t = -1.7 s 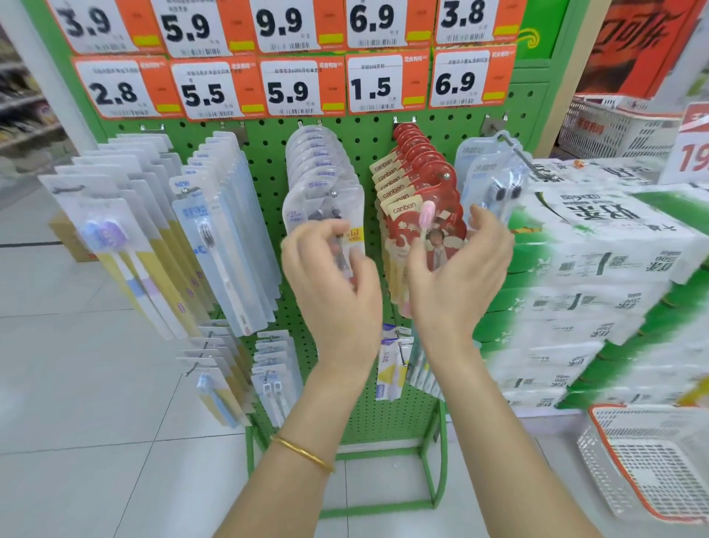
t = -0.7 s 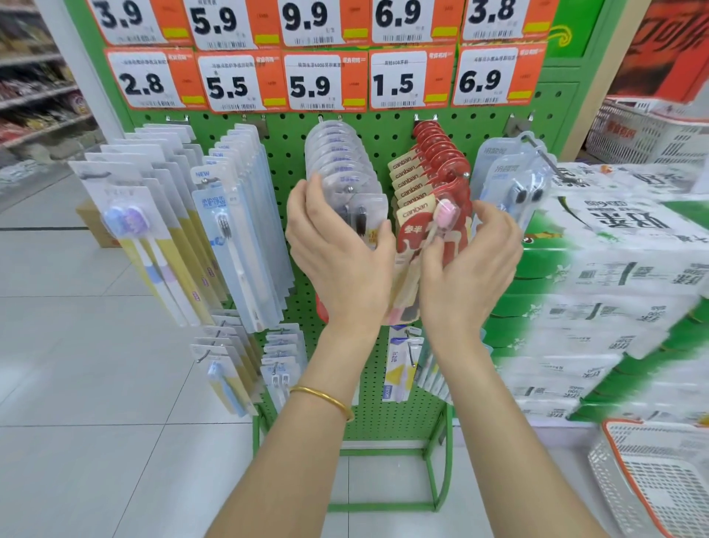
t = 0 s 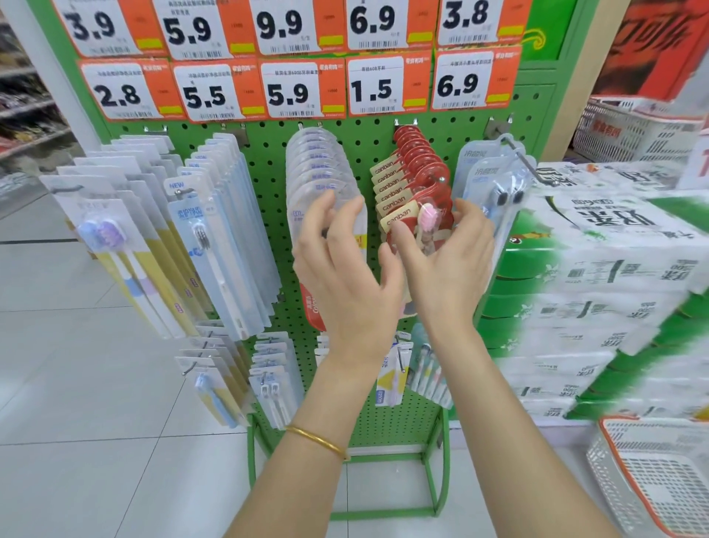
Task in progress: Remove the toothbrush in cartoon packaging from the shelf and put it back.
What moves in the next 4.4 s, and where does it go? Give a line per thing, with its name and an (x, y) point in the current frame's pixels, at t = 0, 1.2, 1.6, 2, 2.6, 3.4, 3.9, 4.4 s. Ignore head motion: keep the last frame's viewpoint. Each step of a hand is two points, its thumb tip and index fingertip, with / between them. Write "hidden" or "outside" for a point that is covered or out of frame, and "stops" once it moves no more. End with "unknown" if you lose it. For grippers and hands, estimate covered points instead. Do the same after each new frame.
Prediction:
red cartoon-pack pink toothbrush: (424, 244) (435, 426) (422, 456) (428, 449) (430, 418) (427, 426) (427, 405) (433, 335)
left hand: (377, 242)/(353, 199) (399, 363)/(405, 373) (418, 406)/(375, 379) (462, 493)/(417, 426) outside/(442, 443) (435, 410)/(408, 402) (473, 351)/(442, 342) (473, 282)/(483, 259)
right hand: (397, 219)/(453, 203) (447, 389)/(442, 382) (435, 416)/(423, 416) (450, 417)/(447, 426) (462, 405)/(447, 416) (460, 428)/(455, 403) (454, 430)/(454, 407) (463, 357)/(461, 329)

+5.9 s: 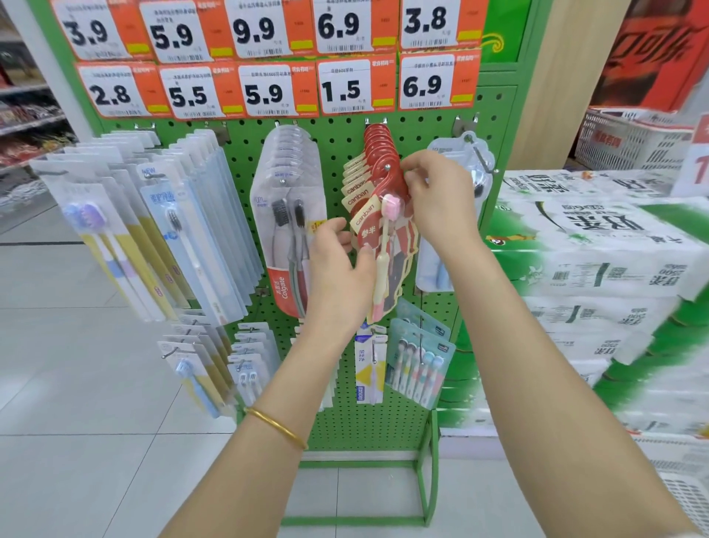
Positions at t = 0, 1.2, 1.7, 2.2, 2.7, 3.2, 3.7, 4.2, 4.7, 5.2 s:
red cartoon-pack pink toothbrush: (408, 227) (446, 305) (420, 438) (385, 456) (398, 429) (389, 418) (379, 437) (372, 451) (377, 436) (411, 414)
left hand: (366, 241)/(345, 215) (383, 284)/(375, 252) (411, 386)/(399, 373) (377, 386)/(367, 388) (400, 485)/(373, 412) (377, 500)/(371, 429) (382, 480)/(384, 467) (375, 402)/(353, 392) (369, 361)/(375, 363) (382, 345)/(395, 345)
right hand: (417, 170)/(402, 163) (458, 239)/(452, 245) (429, 366)/(426, 374) (392, 396)/(390, 415) (415, 387)/(413, 406) (411, 386)/(403, 404) (399, 418)/(403, 423) (388, 428)/(383, 421) (395, 408)/(386, 418) (394, 385)/(375, 408)

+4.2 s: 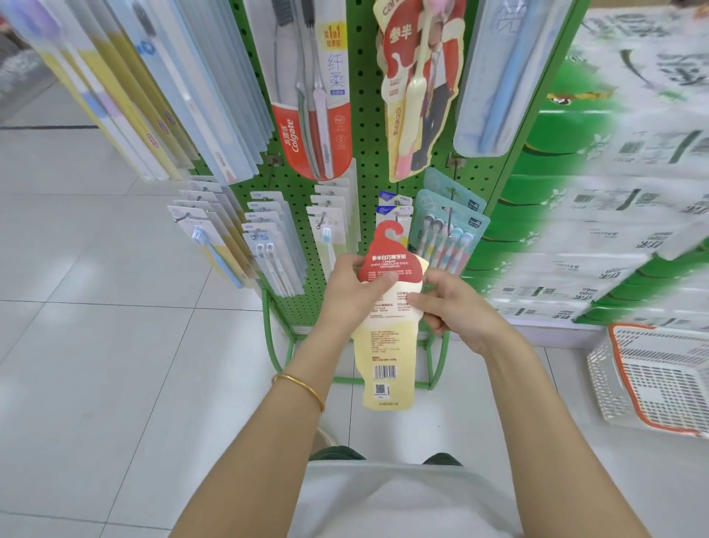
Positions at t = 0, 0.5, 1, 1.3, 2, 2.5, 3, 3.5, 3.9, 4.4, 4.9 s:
red cartoon-pack pink toothbrush: (389, 318) (395, 304) (432, 285) (438, 230) (428, 105) (422, 94) (423, 73) stops
red cartoon-pack pink toothbrush: hidden hidden hidden hidden hidden hidden hidden (491, 35) (498, 94) (497, 259) (426, 307)
left hand: (396, 270)/(372, 261) (391, 226)/(398, 230) (408, 205)/(423, 207) (409, 150)/(428, 153) (403, 20)/outside (388, 20)/outside (392, 16)/outside (415, 20)/outside (433, 83)/(435, 43) (469, 210)/(455, 184) (431, 219)/(416, 231)
right hand: (407, 295)/(403, 289) (417, 274)/(407, 285) (418, 251)/(395, 274) (440, 206)/(447, 201) (427, 44)/(474, 52) outside outside outside outside (536, 153)/(529, 159) (446, 245)/(445, 265)

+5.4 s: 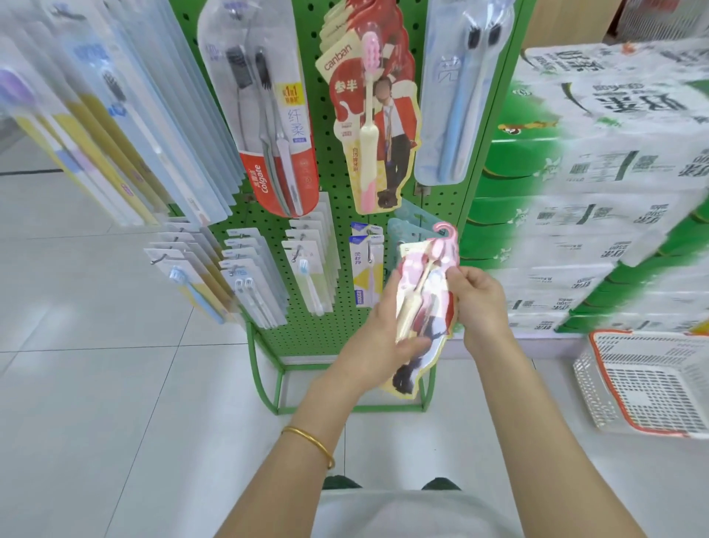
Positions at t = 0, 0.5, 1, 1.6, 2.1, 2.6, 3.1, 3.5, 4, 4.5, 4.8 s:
red cartoon-pack pink toothbrush: (422, 311) (433, 293) (411, 294) (390, 327) (400, 290) (414, 228) (383, 156) (374, 130) (371, 125) (382, 118) (382, 118)
left hand: (429, 335)/(396, 264) (412, 356)/(399, 288) (405, 350)/(408, 325) (382, 257)/(386, 252) (393, 203)/(412, 218) (388, 154)/(414, 166) (355, 96)/(357, 71) (338, 62)/(335, 38) (334, 63)/(331, 31) (327, 83)/(324, 34) (329, 60)/(330, 24)
right hand: (446, 269)/(441, 284) (467, 262)/(463, 276) (437, 275)/(436, 280) (406, 312)/(406, 306) (399, 268)/(380, 265) (404, 220)/(425, 212) (393, 104)/(405, 90) (380, 69)/(388, 57) (376, 70)/(387, 67) outside outside

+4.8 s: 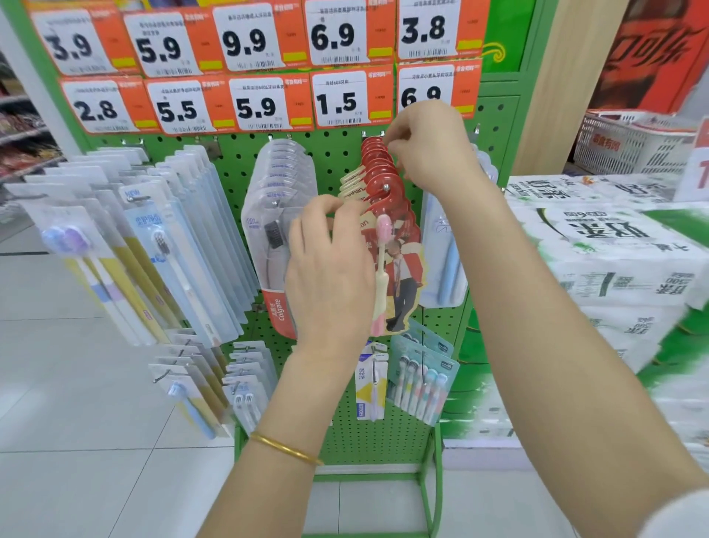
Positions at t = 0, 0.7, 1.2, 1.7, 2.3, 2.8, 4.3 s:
red cartoon-pack pink toothbrush: hidden (412, 208) (442, 274) (475, 410) (429, 453) (452, 391) (419, 433)
left hand: (349, 234)/(351, 207) (369, 245)/(379, 219) (384, 273)/(397, 245) (459, 352)/(447, 327) (432, 370)/(410, 351) (451, 462)/(414, 367) (411, 361)/(397, 350)
right hand: (403, 132)/(387, 136) (402, 134)/(404, 146) (457, 195)/(451, 192) (492, 307)/(487, 311) (443, 369)/(443, 393) (494, 343)/(488, 362) (445, 388)/(445, 392)

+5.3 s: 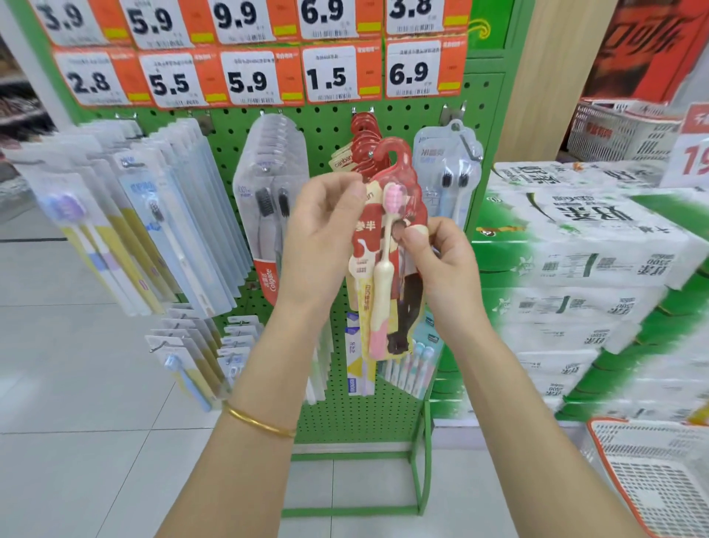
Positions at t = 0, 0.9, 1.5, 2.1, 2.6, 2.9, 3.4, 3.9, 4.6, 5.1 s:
red cartoon-pack pink toothbrush: (389, 257) (377, 241) stops
red cartoon-pack pink toothbrush: hidden hidden hidden hidden (399, 177) (413, 207) (427, 238) (457, 351) (424, 411) (450, 387)
left hand: (355, 187)/(365, 181) (354, 217)/(356, 178) (358, 204)/(354, 158) (355, 195)/(357, 155) (359, 194)/(361, 157) (362, 202)/(362, 165) (372, 235)/(370, 191) (437, 296)/(427, 271) (422, 323)/(414, 329) (460, 429)/(430, 342)
right hand: (403, 229)/(410, 239) (383, 217)/(393, 228) (419, 134)/(406, 124) (375, 116)/(375, 120) (402, 111)/(392, 120) (424, 122)/(416, 131) (455, 144)/(448, 151) (479, 256)/(471, 257) (440, 353)/(434, 362) (477, 339)/(470, 351)

